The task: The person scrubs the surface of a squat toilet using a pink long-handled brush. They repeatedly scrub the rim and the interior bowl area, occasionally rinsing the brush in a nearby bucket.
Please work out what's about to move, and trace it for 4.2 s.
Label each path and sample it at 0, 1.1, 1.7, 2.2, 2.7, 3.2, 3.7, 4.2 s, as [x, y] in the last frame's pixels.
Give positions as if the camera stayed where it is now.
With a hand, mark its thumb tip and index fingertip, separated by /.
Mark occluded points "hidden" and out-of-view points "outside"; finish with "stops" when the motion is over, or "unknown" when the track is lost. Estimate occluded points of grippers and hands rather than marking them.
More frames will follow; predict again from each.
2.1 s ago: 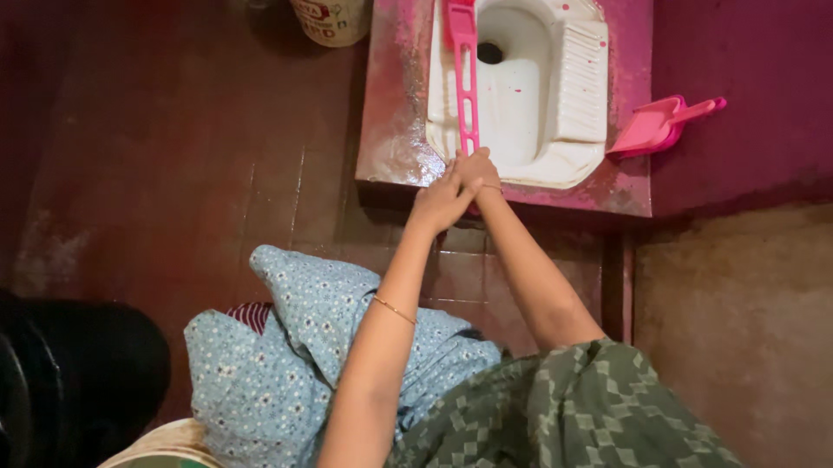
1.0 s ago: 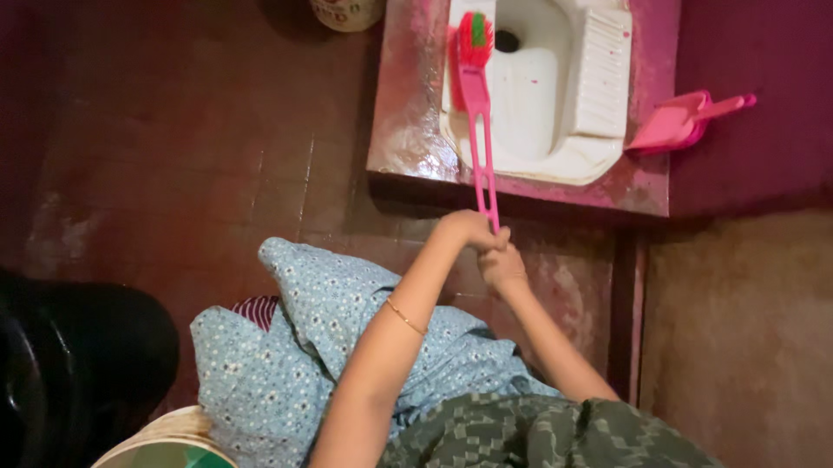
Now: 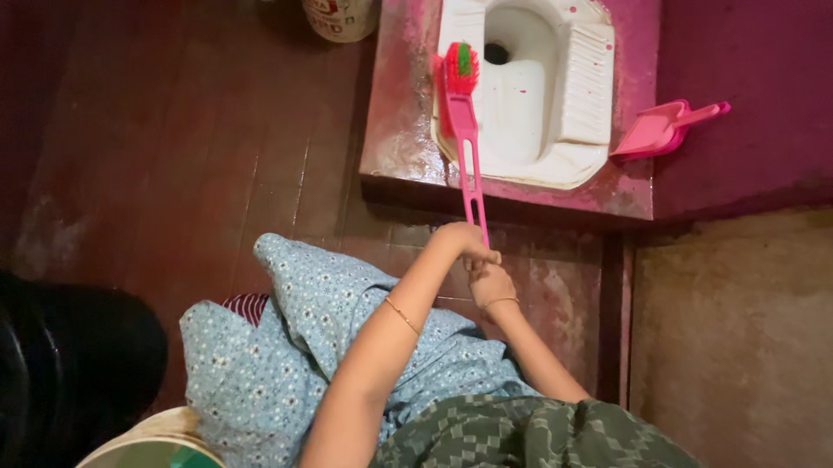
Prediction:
pink long-handled toilet brush: [469, 159] [472, 70] [440, 113] [449, 116] [457, 73] [452, 142] [479, 138] [482, 116]
left hand: [498, 261]/[474, 264] [486, 174]/[461, 148] [480, 184]/[452, 153] [484, 195]/[460, 165] [476, 169]/[456, 142] [506, 243]/[483, 211] [502, 246]/[494, 207] [486, 211]/[476, 198]
right hand: [473, 265]/[478, 268] [458, 144]/[483, 149] [451, 209]/[468, 208] [462, 209]/[473, 208] [448, 152]/[469, 156] [469, 235]/[480, 220] [471, 237]/[484, 234] [469, 204]/[488, 206]

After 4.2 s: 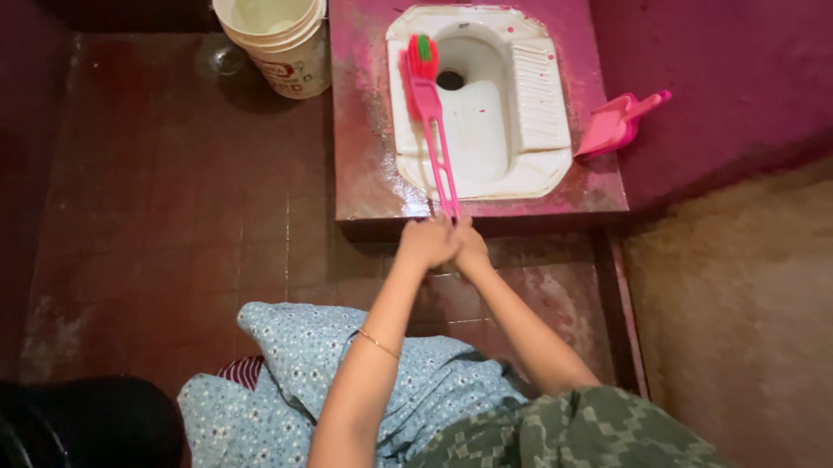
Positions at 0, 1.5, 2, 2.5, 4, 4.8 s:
pink long-handled toilet brush: [437, 146] [431, 149] [440, 125] [439, 184] [551, 153] [541, 148]
left hand: [458, 235]/[448, 223] [468, 253]/[456, 232] [459, 218]/[437, 194] [466, 258]/[439, 269] [542, 273]/[535, 232] [538, 261]/[531, 227]
right hand: [443, 229]/[463, 228] [441, 241]/[461, 236] [434, 203]/[453, 205] [457, 273]/[461, 271] [539, 237]/[555, 240] [532, 219]/[552, 228]

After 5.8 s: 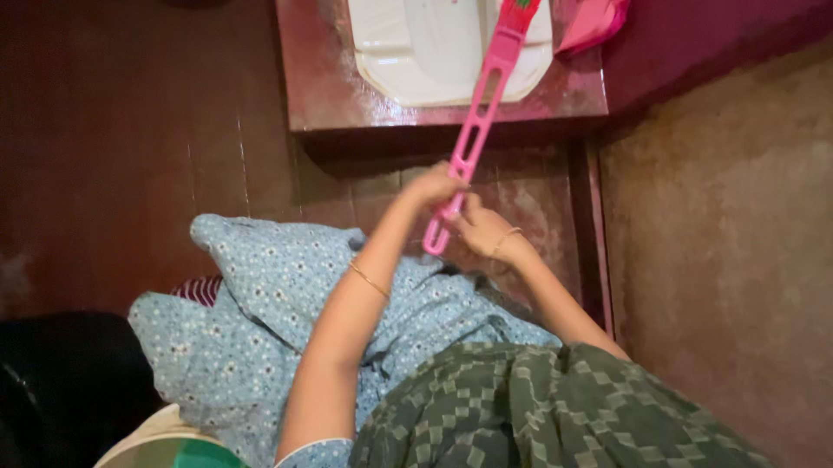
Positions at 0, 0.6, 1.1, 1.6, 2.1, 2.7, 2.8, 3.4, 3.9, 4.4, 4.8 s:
pink long-handled toilet brush: [487, 101] [449, 128] [433, 102] [378, 101] [449, 93] [373, 109] [421, 97] [342, 121] [467, 101] [356, 112] [403, 96]
left hand: [469, 185]/[467, 181] [385, 182]/[370, 156] [315, 76]/[307, 98] [227, 71]/[240, 99] [336, 61]/[328, 74] [218, 81]/[225, 101] [295, 75]/[290, 91] [129, 110]/[151, 127] [351, 88]/[337, 95] [179, 103]/[186, 106] [270, 80]/[269, 84]
right hand: [456, 211]/[467, 200] [380, 129]/[400, 144] [382, 79]/[400, 107] [328, 77]/[337, 97] [407, 69]/[421, 94] [326, 80]/[348, 102] [374, 73]/[389, 97] [281, 99]/[299, 123] [410, 80]/[423, 100] [302, 93]/[322, 116] [357, 70]/[375, 96]

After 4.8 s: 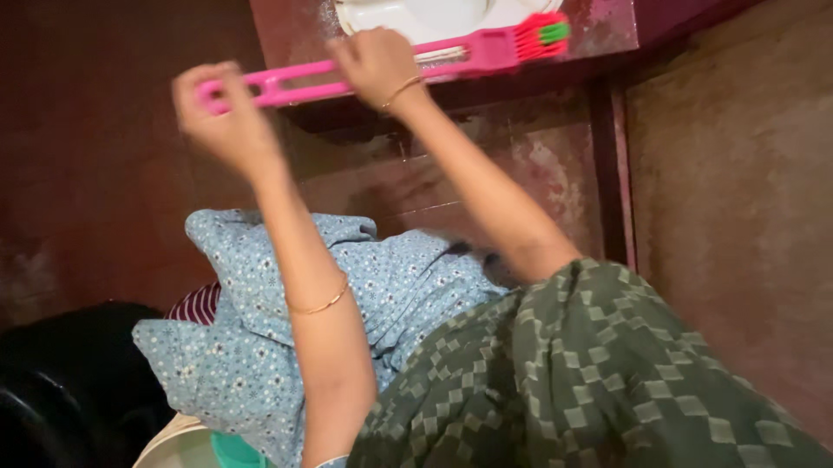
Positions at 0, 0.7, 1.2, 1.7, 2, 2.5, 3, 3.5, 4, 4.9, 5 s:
pink long-handled toilet brush: [388, 68] [275, 110] [355, 84] [443, 63] [303, 116] [420, 69] [394, 58] [471, 49] [303, 112] [340, 99] [337, 95]
left hand: [229, 70]/[229, 75] [65, 187]/[69, 171] [163, 104]/[170, 90] [304, 68]/[307, 68] [100, 182]/[110, 153] [254, 77]/[263, 77] [226, 77]/[232, 85] [343, 69]/[328, 72] [112, 163]/[116, 144] [211, 112]/[199, 111] [200, 119]/[196, 118]
right hand: [331, 41]/[357, 68] [212, 101]/[247, 119] [293, 63]/[314, 80] [394, 33]/[412, 58] [234, 106]/[263, 124] [356, 45]/[381, 67] [334, 46]/[357, 65] [417, 35]/[434, 59] [248, 96]/[276, 115] [281, 86]/[305, 102] [270, 92]/[298, 108]

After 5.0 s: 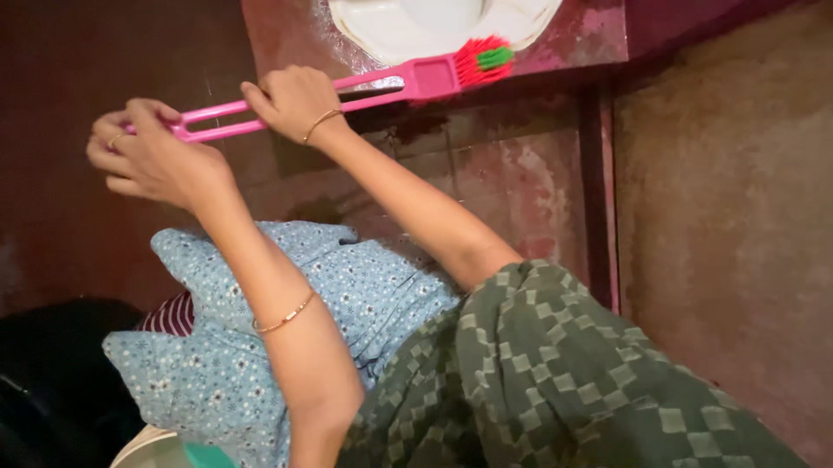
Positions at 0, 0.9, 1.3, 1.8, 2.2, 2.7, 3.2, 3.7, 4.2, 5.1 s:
pink long-handled toilet brush: [325, 99] [319, 107] [454, 87] [342, 101] [456, 73] [347, 96] [461, 76] [357, 98] [474, 75] [480, 72]
left hand: [178, 120]/[173, 120] [179, 163]/[185, 152] [320, 113]/[331, 106] [208, 141]/[213, 135] [326, 117]/[333, 112] [206, 142]/[212, 134] [328, 107]/[336, 98] [220, 137]/[223, 129] [339, 111]/[353, 91] [347, 113]/[361, 92]
right hand: [254, 93]/[283, 109] [243, 110]/[271, 121] [386, 71]/[403, 88] [269, 98]/[298, 111] [388, 74]/[406, 86] [270, 97]/[297, 109] [397, 67]/[412, 79] [283, 94]/[309, 104] [413, 60]/[426, 79] [414, 62]/[426, 80]

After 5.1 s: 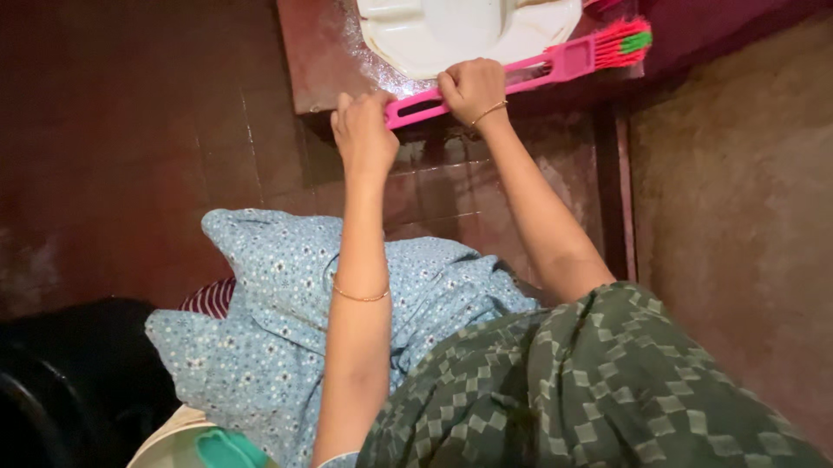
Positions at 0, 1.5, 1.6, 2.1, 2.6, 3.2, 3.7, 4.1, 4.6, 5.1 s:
pink long-handled toilet brush: [501, 82] [353, 112] [378, 105] [427, 90] [351, 106] [436, 93] [448, 91] [454, 90] [405, 103] [499, 86]
left hand: [377, 118]/[390, 99] [233, 159]/[235, 146] [259, 150]/[266, 135] [305, 128]/[314, 106] [235, 165]/[234, 149] [314, 124]/[308, 84] [322, 125]/[323, 91] [333, 118]/[325, 84] [279, 136]/[276, 112] [378, 115]/[392, 93]
right hand: [439, 73]/[449, 91] [288, 116]/[311, 127] [313, 106]/[334, 118] [364, 80]/[381, 93] [285, 115]/[311, 122] [375, 81]/[391, 95] [382, 84]/[400, 96] [401, 74]/[412, 89] [343, 94]/[358, 108] [445, 73]/[450, 90]

